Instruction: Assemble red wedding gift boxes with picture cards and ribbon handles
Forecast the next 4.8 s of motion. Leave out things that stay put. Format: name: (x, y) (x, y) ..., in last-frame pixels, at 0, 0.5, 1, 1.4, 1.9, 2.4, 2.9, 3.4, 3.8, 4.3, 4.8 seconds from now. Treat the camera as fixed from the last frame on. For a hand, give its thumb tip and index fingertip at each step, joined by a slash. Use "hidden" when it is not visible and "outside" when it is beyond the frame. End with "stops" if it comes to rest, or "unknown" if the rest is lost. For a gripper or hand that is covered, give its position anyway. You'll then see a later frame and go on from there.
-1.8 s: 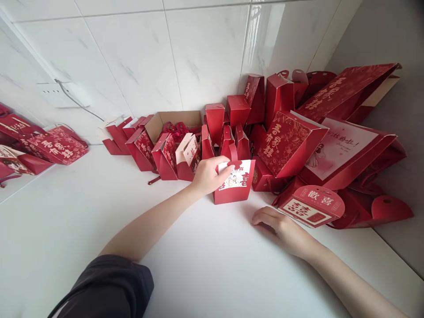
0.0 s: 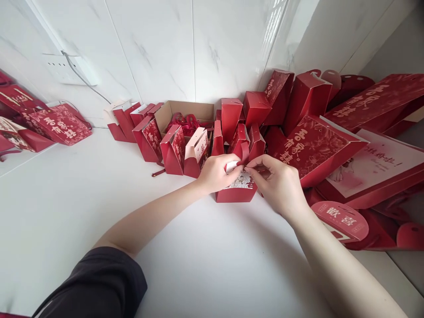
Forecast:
small red gift box with couple picture and strap handle: (237, 184) (237, 184) (236, 186) (234, 187) (233, 189) (234, 188) (240, 188) (232, 182) (225, 175) (235, 181) (237, 185)
left hand: (241, 166)/(237, 170) (241, 168)/(237, 171) (239, 171)/(230, 174) (235, 170)/(226, 173) (237, 174)/(220, 177) (231, 168)/(226, 160) (236, 180)/(241, 168) (240, 173)/(240, 175) (220, 164)/(227, 157) (232, 170)/(240, 168) (240, 170)/(240, 166)
right hand: (250, 170)/(249, 171) (247, 166)/(248, 167) (242, 165)/(247, 169) (242, 169)/(245, 170) (239, 170)/(246, 172) (242, 170)/(248, 176) (245, 168)/(249, 172) (245, 172)/(236, 165) (231, 183)/(222, 165) (242, 171)/(241, 173) (247, 171)/(245, 176)

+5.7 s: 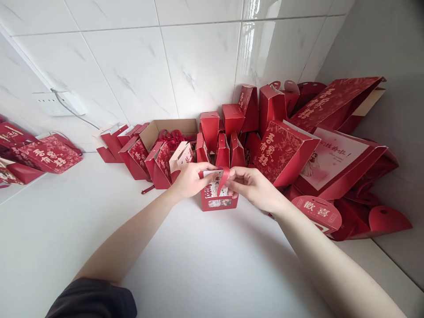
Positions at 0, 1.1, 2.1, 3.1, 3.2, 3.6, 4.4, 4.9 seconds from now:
small red gift box with couple picture and strap handle: (219, 190) (224, 195) stops
left hand: (218, 174)/(220, 172) (223, 178)/(224, 175) (223, 177)/(226, 176) (227, 181)/(226, 180) (227, 181)/(226, 180) (227, 179)/(225, 181) (225, 179)/(222, 184) (223, 181)/(222, 183)
right hand: (226, 185)/(224, 188) (231, 181)/(234, 185) (236, 175)/(237, 177) (231, 173)/(232, 174) (229, 174)/(232, 175) (229, 174)/(233, 175) (228, 173)/(234, 173) (232, 178)/(233, 181)

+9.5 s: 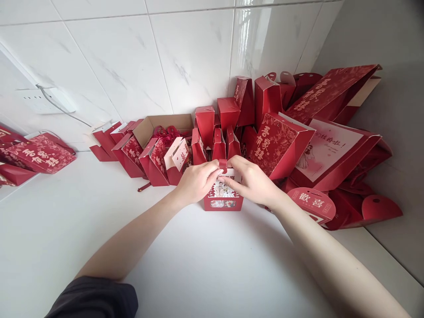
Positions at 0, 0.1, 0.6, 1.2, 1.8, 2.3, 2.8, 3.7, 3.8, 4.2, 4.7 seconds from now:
left hand: (219, 170)/(217, 176) (219, 170)/(217, 177) (220, 169)/(221, 172) (219, 170)/(219, 173) (220, 169)/(222, 169) (227, 177)/(221, 170) (227, 174)/(220, 178) (224, 172)/(219, 174) (224, 173)/(218, 175) (224, 172)/(218, 176) (221, 166)/(220, 168)
right hand: (222, 178)/(230, 176) (221, 177)/(229, 176) (227, 173)/(228, 176) (229, 170)/(232, 179) (228, 170)/(227, 171) (232, 167)/(230, 166) (226, 168)/(227, 170) (230, 172)/(225, 171) (230, 172)/(225, 171) (231, 168)/(228, 170) (225, 168)/(226, 171)

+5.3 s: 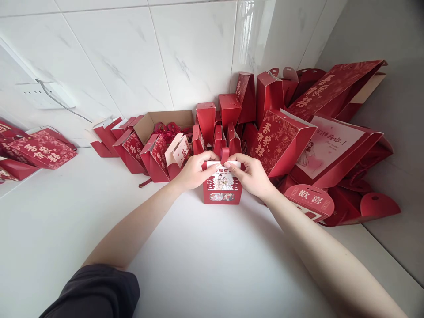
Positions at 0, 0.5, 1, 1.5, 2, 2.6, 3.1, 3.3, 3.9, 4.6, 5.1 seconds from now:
left hand: (221, 165)/(219, 166) (219, 167)/(213, 168) (218, 166)/(216, 169) (218, 164)/(212, 170) (221, 170)/(223, 166) (217, 171)/(215, 171) (217, 170)/(214, 171) (216, 166)/(217, 156) (220, 173)/(218, 172) stops
right hand: (224, 164)/(228, 169) (226, 165)/(225, 171) (223, 168)/(225, 168) (226, 166)/(225, 167) (226, 168)/(226, 167) (223, 170)/(224, 171) (227, 169)/(227, 174) (235, 159)/(229, 174) (233, 163)/(230, 168) (230, 166)/(226, 165) (229, 169)/(228, 169)

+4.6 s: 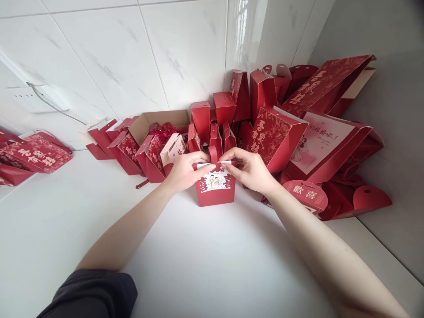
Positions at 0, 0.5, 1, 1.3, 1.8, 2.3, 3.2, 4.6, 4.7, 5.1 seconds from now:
right hand: (225, 165)/(221, 164) (224, 168)/(224, 168) (228, 169)/(215, 157) (228, 171)/(216, 154) (220, 166)/(219, 168) (219, 168)/(219, 169) (218, 165)/(219, 169) (216, 171)/(219, 172) stops

